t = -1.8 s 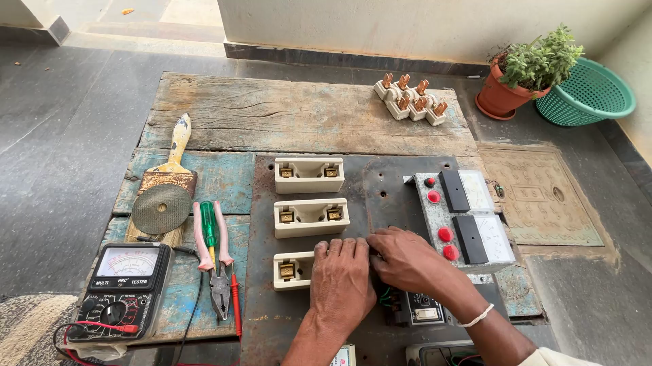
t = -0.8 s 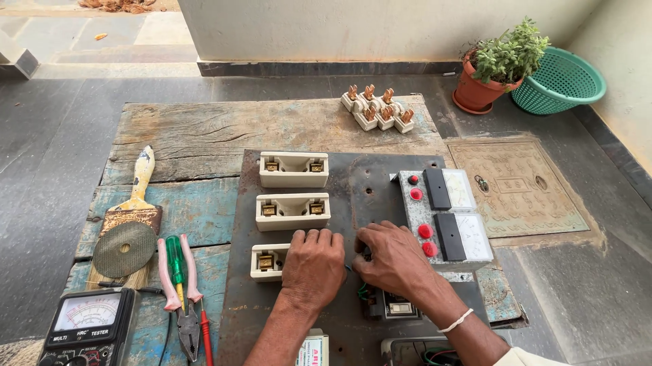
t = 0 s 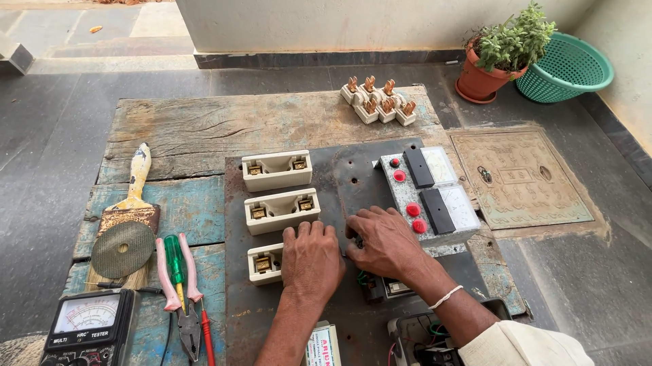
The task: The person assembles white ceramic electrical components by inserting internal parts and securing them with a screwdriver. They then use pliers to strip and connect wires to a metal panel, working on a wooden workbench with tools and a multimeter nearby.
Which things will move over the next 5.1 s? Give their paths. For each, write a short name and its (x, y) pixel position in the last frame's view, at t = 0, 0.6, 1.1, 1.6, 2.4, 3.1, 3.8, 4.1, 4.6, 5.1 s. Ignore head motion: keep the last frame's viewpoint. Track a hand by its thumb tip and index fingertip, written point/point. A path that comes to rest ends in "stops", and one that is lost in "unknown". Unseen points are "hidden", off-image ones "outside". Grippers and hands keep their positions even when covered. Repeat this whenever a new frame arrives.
left hand: (330, 247)/(328, 241) (363, 204)/(365, 166) (362, 179)/(365, 151) (370, 184)/(375, 155) (380, 153)/(380, 147) (376, 128)/(377, 107) (379, 127)/(374, 102) (377, 127)/(371, 111) (376, 130)/(371, 116) (367, 130)/(362, 115)
right hand: (351, 248)/(356, 238) (369, 194)/(373, 161) (372, 183)/(373, 148) (387, 198)/(389, 159) (384, 152)/(388, 142) (378, 126)/(390, 106) (380, 121)/(384, 105) (379, 122)/(382, 115) (374, 123)/(384, 107) (368, 127)/(380, 106)

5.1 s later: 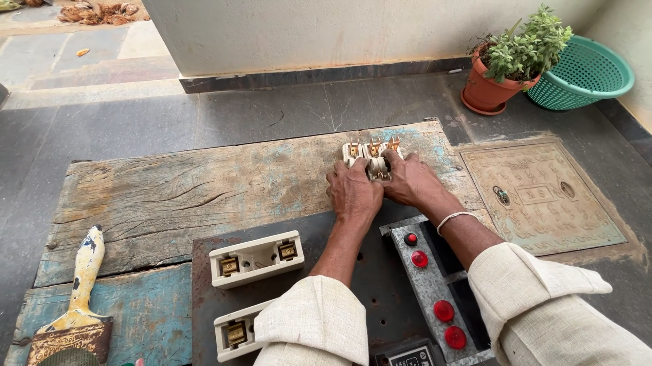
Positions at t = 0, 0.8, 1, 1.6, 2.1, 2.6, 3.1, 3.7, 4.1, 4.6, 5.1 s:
white ceramic fuse carrier: (354, 157) (341, 164) (331, 177) (296, 278) (286, 318) (267, 347) (262, 360) outside outside outside outside
white ceramic fuse carrier: (376, 161) (363, 161) (356, 184) (336, 283) (325, 304) (297, 299) outside stops
white ceramic fuse carrier: (395, 151) (381, 156) (377, 181) (350, 262) (345, 290) (314, 296) outside stops
left hand: (371, 186)/(364, 165) (347, 185)/(343, 159) (347, 204)/(339, 177) (311, 302)/(303, 267) (301, 349)/(299, 310) (255, 347)/(259, 322) (237, 345)/(252, 323) outside outside outside outside
right hand: (372, 183)/(387, 152) (360, 184)/(378, 156) (354, 213)/(375, 178) (311, 305)/(342, 252) (328, 325)/(352, 262) (312, 334)/(332, 257) outside/(285, 294) outside outside outside outside

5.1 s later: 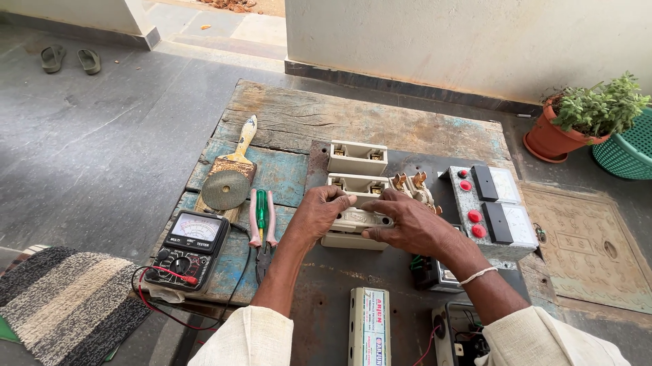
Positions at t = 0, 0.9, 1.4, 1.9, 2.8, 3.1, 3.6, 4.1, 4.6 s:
white ceramic fuse carrier: (402, 188) (402, 188) (402, 188) (393, 188) (408, 185) (396, 171) (375, 166) (370, 168) (358, 173)
left hand: (356, 198)/(352, 207) (353, 195)/(343, 207) (344, 199)/(338, 216) (348, 199)/(341, 213) (354, 199)/(348, 192) (384, 190)/(386, 144) (385, 176)/(373, 161) (365, 166)/(356, 150) (344, 168)/(340, 159)
right hand: (364, 236)/(365, 207) (362, 204)/(370, 211) (354, 199)/(363, 215) (383, 190)/(392, 195) (420, 201)/(422, 179) (394, 189)/(400, 156) (366, 192)/(375, 155) (369, 186)/(378, 165) (364, 171)/(364, 167)

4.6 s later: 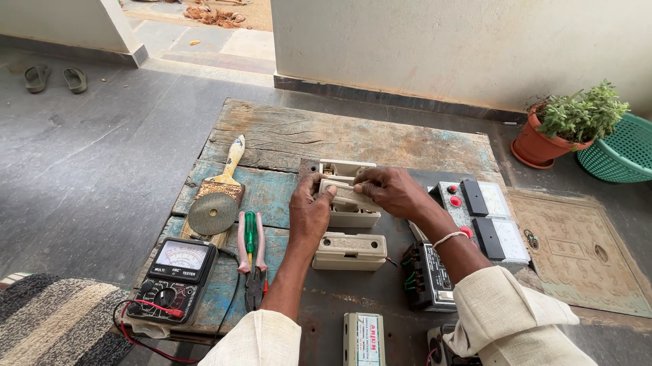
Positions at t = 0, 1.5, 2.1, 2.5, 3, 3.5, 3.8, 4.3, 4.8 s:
white ceramic fuse carrier: (418, 230) (418, 230) (418, 230) (418, 230) (418, 230) (418, 230) (418, 230) (407, 202) (391, 197)
left hand: (334, 187)/(331, 178) (336, 184)/(331, 192) (332, 180)/(329, 198) (333, 179)/(330, 199) (337, 187)/(330, 183) (342, 219)/(341, 227) (346, 220)/(341, 226) (362, 222)/(354, 226) (358, 208)/(357, 164)
right hand: (355, 190)/(355, 185) (366, 185)/(369, 202) (370, 183)/(364, 199) (371, 181)/(374, 200) (360, 197)/(373, 186) (361, 267)/(356, 229) (358, 261)/(356, 225) (406, 219)/(420, 208) (391, 200)/(393, 185)

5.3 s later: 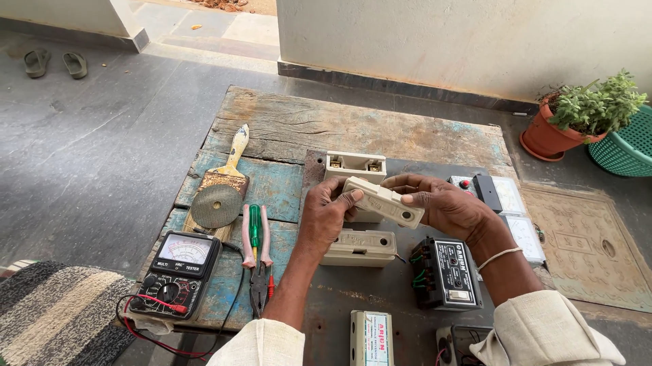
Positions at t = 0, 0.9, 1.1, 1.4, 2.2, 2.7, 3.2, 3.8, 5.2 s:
white ceramic fuse carrier: (383, 201) (374, 191) (376, 187) (376, 183) (373, 165) (386, 169) (366, 168) (366, 153) (362, 158)
left hand: (362, 192)/(361, 189) (350, 179)/(348, 188) (351, 177)/(350, 185) (354, 175)/(353, 183) (349, 169)/(346, 167) (366, 187)/(361, 187) (356, 181)/(358, 152) (355, 159)/(350, 135) (346, 147)/(348, 148)
right hand: (403, 197)/(387, 187) (402, 188)/(394, 182) (403, 179)/(393, 182) (404, 174)/(397, 174) (401, 155)/(398, 150) (377, 170)/(396, 139) (371, 183)/(375, 154) (375, 174)/(376, 144) (381, 148)/(370, 151)

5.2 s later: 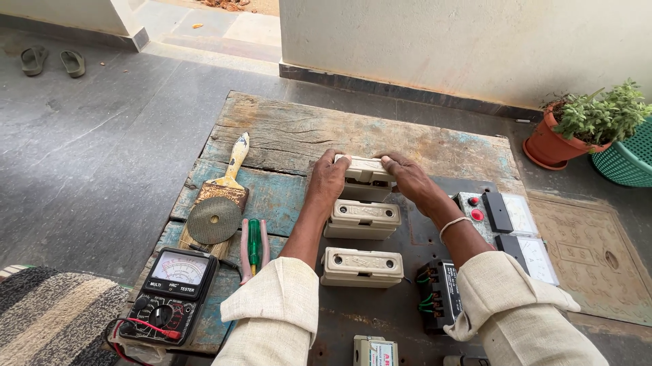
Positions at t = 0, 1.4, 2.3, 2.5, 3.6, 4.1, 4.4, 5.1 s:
right hand: (384, 158)/(373, 161) (386, 161)/(376, 167) (362, 184)/(372, 162) (361, 185)/(370, 161) (361, 179)/(371, 158) (367, 174)/(373, 161) (386, 155)/(380, 169) (392, 151)/(384, 167)

